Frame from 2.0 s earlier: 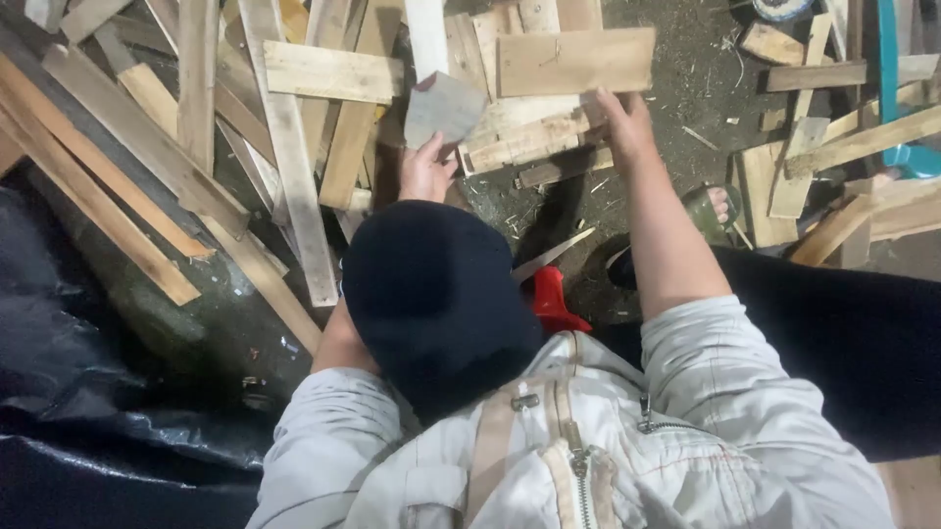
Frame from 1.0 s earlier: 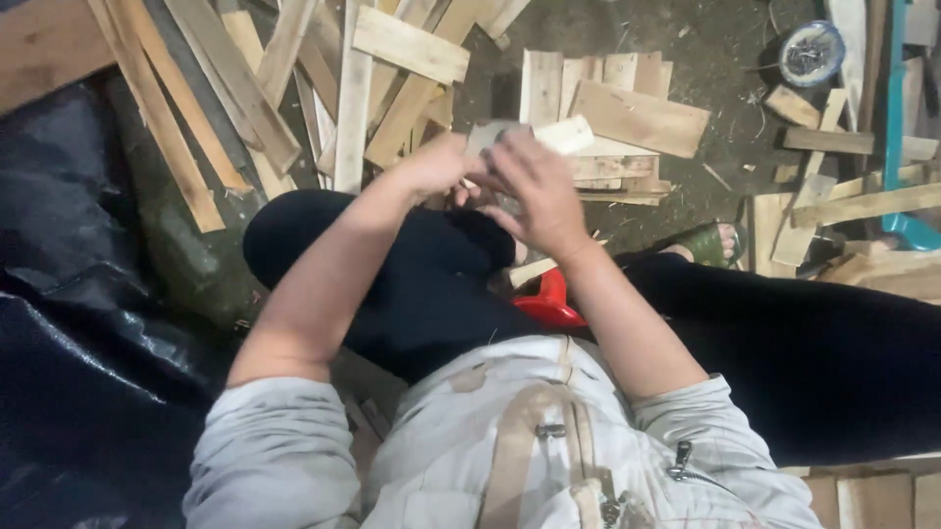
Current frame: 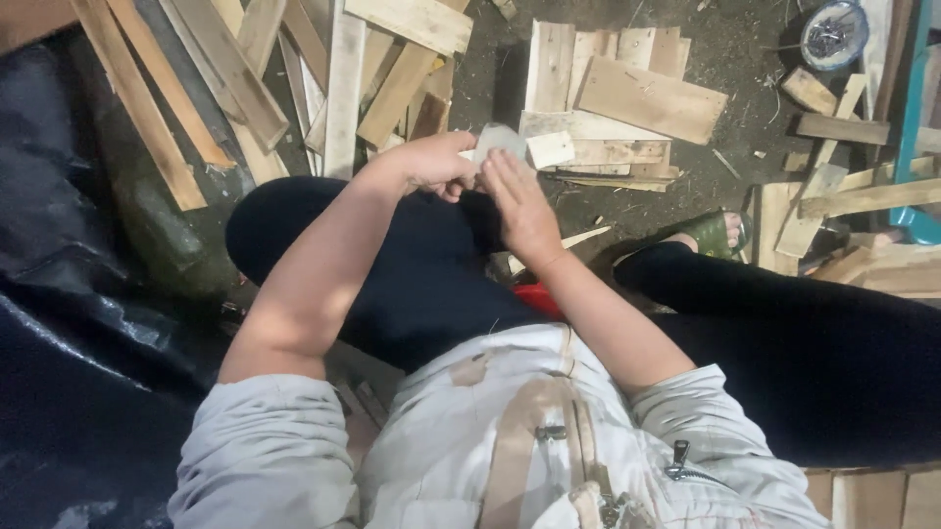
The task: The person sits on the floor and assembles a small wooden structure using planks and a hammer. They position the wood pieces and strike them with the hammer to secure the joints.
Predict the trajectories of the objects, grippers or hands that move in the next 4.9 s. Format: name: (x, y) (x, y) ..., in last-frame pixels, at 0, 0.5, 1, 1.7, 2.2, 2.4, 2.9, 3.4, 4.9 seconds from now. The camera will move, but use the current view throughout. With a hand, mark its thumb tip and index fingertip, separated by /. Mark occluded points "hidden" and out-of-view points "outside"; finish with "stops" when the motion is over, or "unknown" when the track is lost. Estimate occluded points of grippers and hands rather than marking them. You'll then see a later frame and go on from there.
grey sandpaper sheet: (500, 145) (531, 117) (664, 151) (596, 120) (585, 128) (584, 129) (587, 127) (593, 126) (582, 143)
pale plank with bark edge: (531, 151) (514, 148) (533, 140) (509, 122) (507, 137) (511, 154) (509, 157) (514, 156) (471, 45)
left hand: (476, 185)/(484, 157) (484, 158)/(484, 149) (487, 136)/(479, 132) (458, 82)/(467, 80) (459, 93)/(467, 91) (461, 104)/(468, 87) (470, 110)/(476, 106) (478, 108)/(485, 94) (397, 72)/(381, 25)
right hand: (501, 192)/(482, 160) (541, 169)/(518, 136) (669, 188)/(660, 132) (585, 154)/(582, 130) (571, 162)/(571, 157) (567, 168)/(567, 169) (555, 173)/(552, 166) (581, 156)/(580, 160) (572, 195)/(571, 150)

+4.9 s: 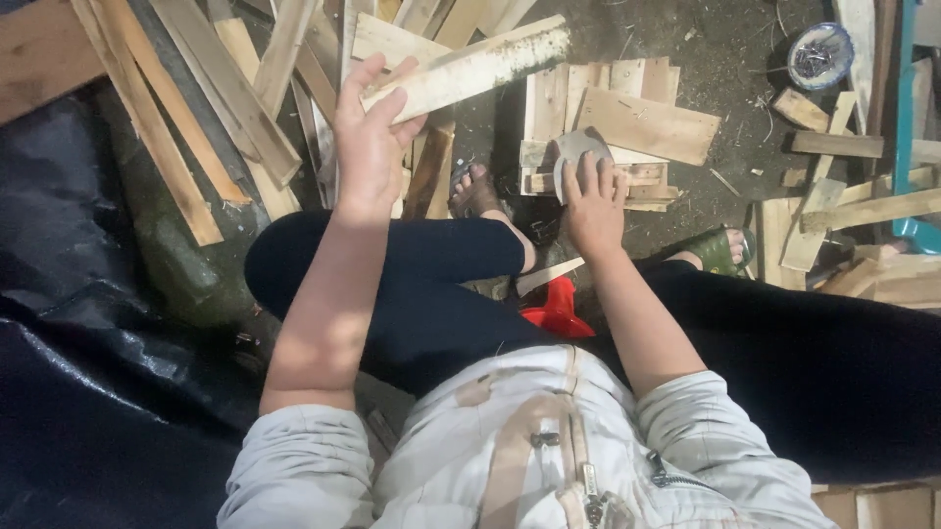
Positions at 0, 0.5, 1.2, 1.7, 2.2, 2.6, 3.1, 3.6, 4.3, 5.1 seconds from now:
grey sandpaper sheet: (579, 156) (506, 124) (747, 191) (726, 190) stops
pale plank with bark edge: (465, 71) (537, 116) (226, 62) (281, 74) (291, 74) (295, 71) (297, 70) (299, 80) (317, 76) (366, 94)
wide tan plank: (647, 126) (647, 126) (647, 135) (599, 110) stops
narrow whitish plank: (625, 153) (625, 153) (625, 153) (625, 153) (625, 153) (589, 146) (598, 140) (577, 145) (566, 149) (484, 169)
small slatted wooden box: (598, 121) (598, 121) (598, 121) (598, 121) (598, 121) (598, 121) (598, 121) (598, 121) (576, 123) (540, 139)
left hand: (396, 100)/(380, 57) (457, 122)/(464, 103) (182, 123)/(174, 83) (233, 119)/(229, 76) (241, 112)/(239, 72) (241, 111)/(241, 71) (249, 107)/(244, 67) (255, 108)/(253, 67) (272, 99)/(268, 67) (356, 142)/(371, 144)
right hand: (574, 206)/(570, 163) (505, 184)/(496, 147) (705, 163)/(714, 151) (668, 119)/(665, 105) (669, 131)/(669, 121) (686, 148)/(677, 131) (679, 150)/(677, 134) (679, 149)/(680, 128) (549, 194)/(564, 155) (555, 195)/(567, 171)

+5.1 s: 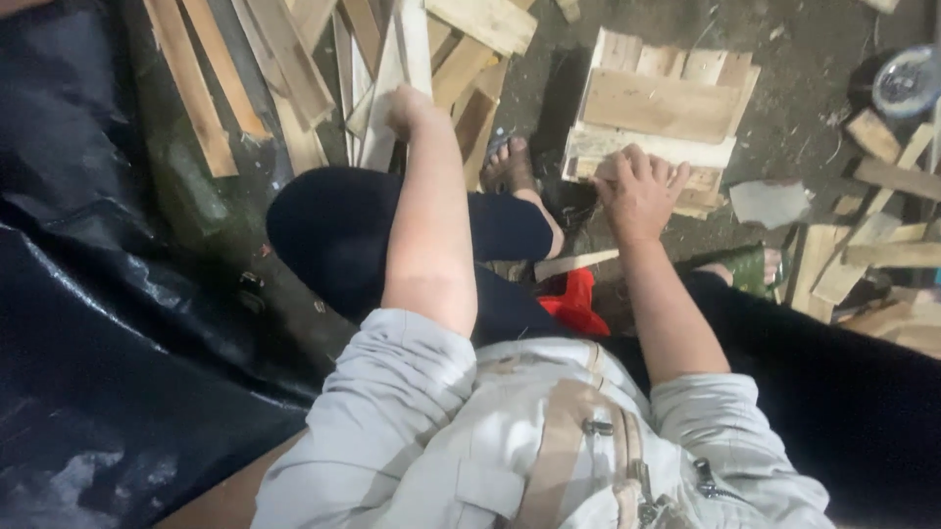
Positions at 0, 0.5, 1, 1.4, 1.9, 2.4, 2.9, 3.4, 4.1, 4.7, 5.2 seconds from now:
wide tan plank: (660, 106) (660, 106) (660, 106) (660, 106) (643, 92) (638, 76) (639, 71) (648, 67) (642, 57) stops
narrow whitish plank: (651, 147) (648, 147) (657, 146) (650, 146) (638, 138) (639, 121) (637, 117) (644, 118) (663, 101) (641, 95) (641, 98)
small slatted wooden box: (657, 121) (656, 118) (664, 121) (661, 123) (642, 110) (636, 91) (639, 89) (644, 85) (648, 62) (640, 73) (639, 77)
left hand: (396, 93)/(411, 97) (558, 133)/(562, 135) (588, 154)/(570, 143) (592, 155)/(559, 143) (571, 155)/(551, 146) (562, 156)/(552, 147) (566, 151)/(556, 139) (569, 153)/(560, 133) (565, 142)/(554, 121) (570, 137)/(551, 123) (574, 137)/(563, 125)
right hand: (599, 182)/(617, 158) (611, 172)/(622, 154) (604, 181)/(619, 158) (704, 151)/(732, 137) (727, 168)/(714, 169) (733, 150)/(712, 152) (876, 157)/(882, 151) (888, 98)/(915, 112) (617, 42)/(616, 39) (619, 128)/(627, 118) (589, 141)/(584, 135)

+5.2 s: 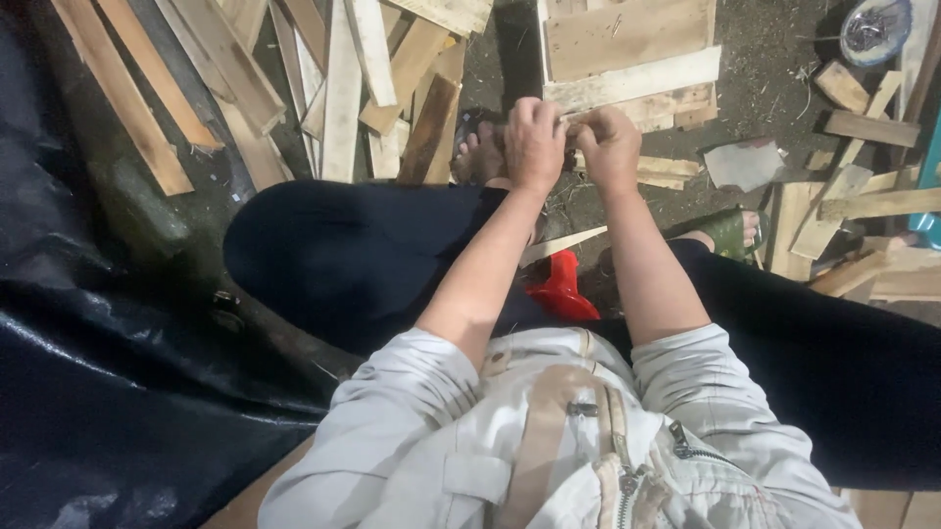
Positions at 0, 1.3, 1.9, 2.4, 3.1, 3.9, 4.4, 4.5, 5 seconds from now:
claw hammer with wooden handle: hidden hidden hidden hidden hidden hidden hidden (832, 145) (632, 144)
left hand: (566, 126)/(554, 115) (562, 131)/(555, 128) (557, 132)/(548, 129) (565, 132)/(556, 131) (560, 140)/(554, 137) (590, 124)/(582, 127) (584, 119)/(576, 122) (584, 123)/(576, 125) (576, 124)/(576, 107)
right hand: (582, 130)/(576, 124) outside (687, 310)/(700, 316) (646, 396)/(648, 389) (748, 305)/(769, 320) unknown

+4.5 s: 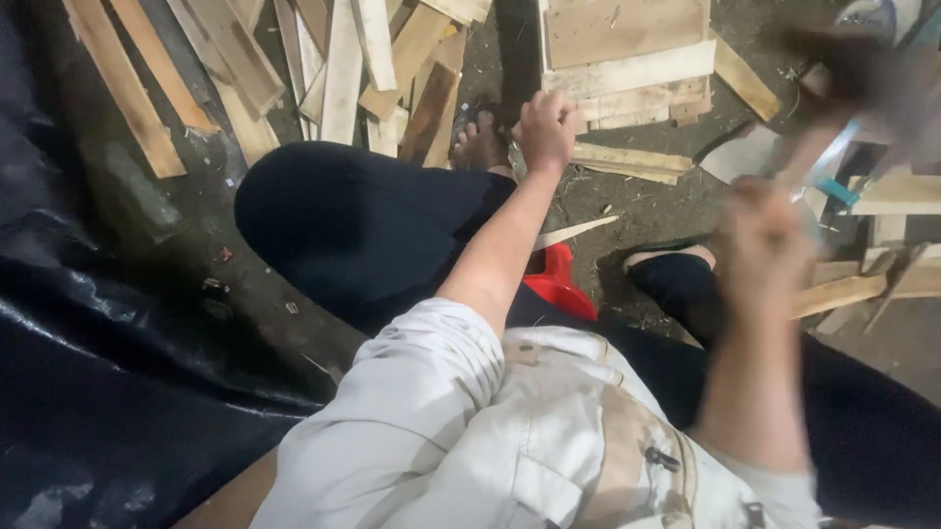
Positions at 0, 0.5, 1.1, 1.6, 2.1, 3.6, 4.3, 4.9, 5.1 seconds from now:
claw hammer with wooden handle: (816, 129) (624, 132) (676, 124) (716, 139) (724, 138) (734, 134) (726, 121) (734, 121) (719, 124)
left hand: (574, 115)/(566, 117) (567, 115)/(567, 98) (574, 113)/(571, 109) (576, 110)/(575, 108) (575, 116)/(569, 120) (575, 102)/(569, 104) stops
right hand: (743, 217)/(759, 207) (622, 195)/(633, 191) (659, 182)/(667, 184) (689, 185)/(692, 191) (693, 181)/(692, 184) (700, 181)/(699, 182) (703, 169)/(700, 174) (706, 167)/(701, 177) (694, 172)/(694, 183)

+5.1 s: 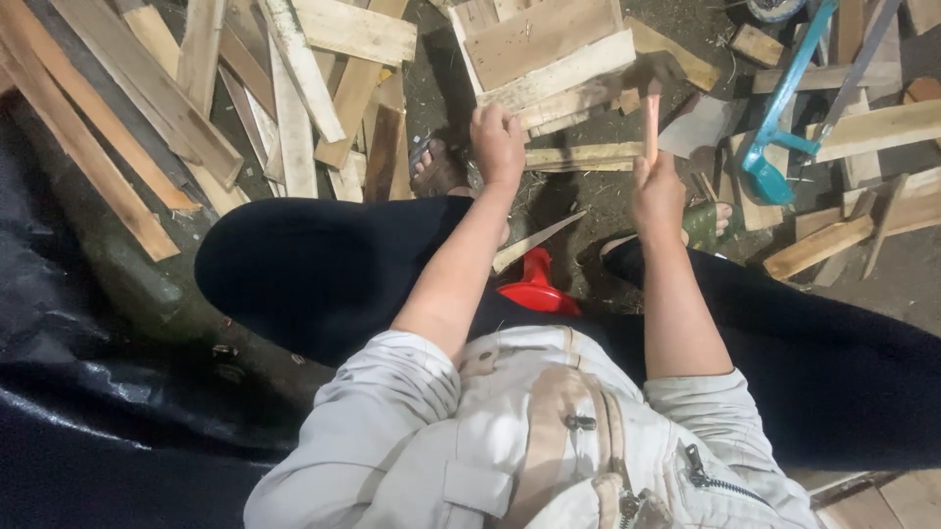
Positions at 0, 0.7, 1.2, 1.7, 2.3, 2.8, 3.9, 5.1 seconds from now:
claw hammer with wooden handle: (653, 109) (662, 95) (658, 97) (663, 104) (639, 121) (640, 120) (633, 137) (708, 147)
left hand: (519, 122)/(509, 127) (517, 123)/(509, 128) (519, 124)/(513, 129) (519, 122)/(511, 128) (520, 120)/(516, 118) (523, 124)/(521, 121) (554, 125)/(549, 127) (531, 84)/(535, 83)
right hand: (640, 160)/(645, 169) (651, 147)/(650, 155) (648, 149)/(652, 159) (652, 154)/(653, 163) (629, 172)/(634, 180) (630, 172)/(633, 180) (625, 179)/(626, 189) (671, 181)/(670, 184)

